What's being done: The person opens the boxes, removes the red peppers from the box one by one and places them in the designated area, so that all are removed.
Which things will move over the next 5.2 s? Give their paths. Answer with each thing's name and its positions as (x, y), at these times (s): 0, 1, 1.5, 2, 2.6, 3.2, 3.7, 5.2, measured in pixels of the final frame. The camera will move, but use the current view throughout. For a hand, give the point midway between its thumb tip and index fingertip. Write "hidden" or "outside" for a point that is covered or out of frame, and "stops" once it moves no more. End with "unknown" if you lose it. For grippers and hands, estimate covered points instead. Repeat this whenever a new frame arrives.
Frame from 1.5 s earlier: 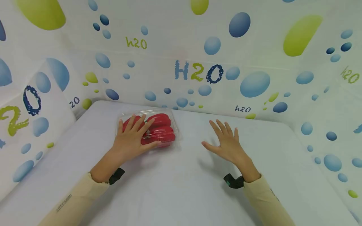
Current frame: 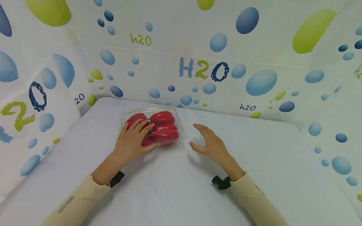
right hand: (188, 134) (181, 140) (180, 139) stops

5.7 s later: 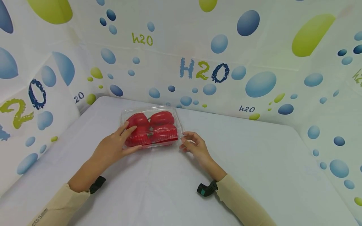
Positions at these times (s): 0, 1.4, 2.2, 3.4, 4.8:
left hand: (132, 138) (126, 141) (123, 140) (122, 142) (115, 132)

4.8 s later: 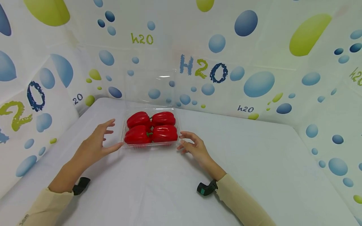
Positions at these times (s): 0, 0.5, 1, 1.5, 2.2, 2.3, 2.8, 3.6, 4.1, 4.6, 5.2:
left hand: (114, 133) (115, 134) (117, 138) (118, 140) stops
right hand: (176, 137) (176, 137) (177, 137) (177, 138) (181, 133) (181, 133) (181, 130) (175, 129) (171, 131) (166, 133) (162, 134)

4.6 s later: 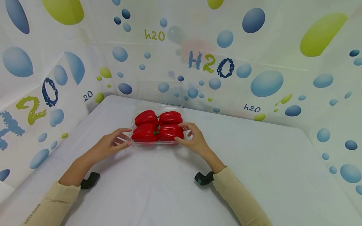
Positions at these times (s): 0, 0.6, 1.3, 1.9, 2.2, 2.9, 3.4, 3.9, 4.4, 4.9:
right hand: (173, 132) (169, 132) (164, 130) (164, 130) (164, 130) stops

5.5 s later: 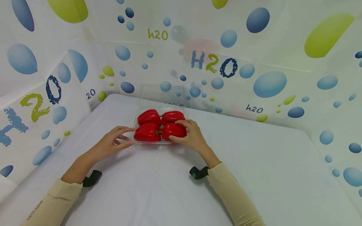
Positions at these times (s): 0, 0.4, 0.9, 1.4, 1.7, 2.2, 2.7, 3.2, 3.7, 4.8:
red bell pepper: (174, 132) (173, 130) (173, 130) (174, 129) (174, 128) (174, 128) (174, 127) (172, 128) (169, 130) (163, 135)
right hand: (169, 130) (172, 126) (172, 129) (172, 126) (172, 125) (173, 123) (172, 123) (170, 123) (168, 125) (161, 130)

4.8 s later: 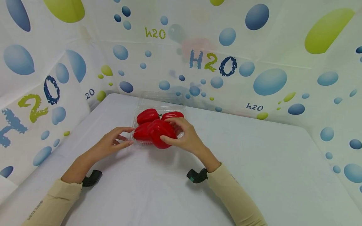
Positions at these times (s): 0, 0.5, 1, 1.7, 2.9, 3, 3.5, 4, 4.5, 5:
red bell pepper: (162, 134) (159, 138) (155, 141) (151, 147) (146, 157) (146, 158) (145, 160) (145, 161) (144, 163) (140, 164)
right hand: (160, 129) (156, 134) (153, 137) (149, 143) (142, 154) (141, 156) (140, 158) (139, 160) stops

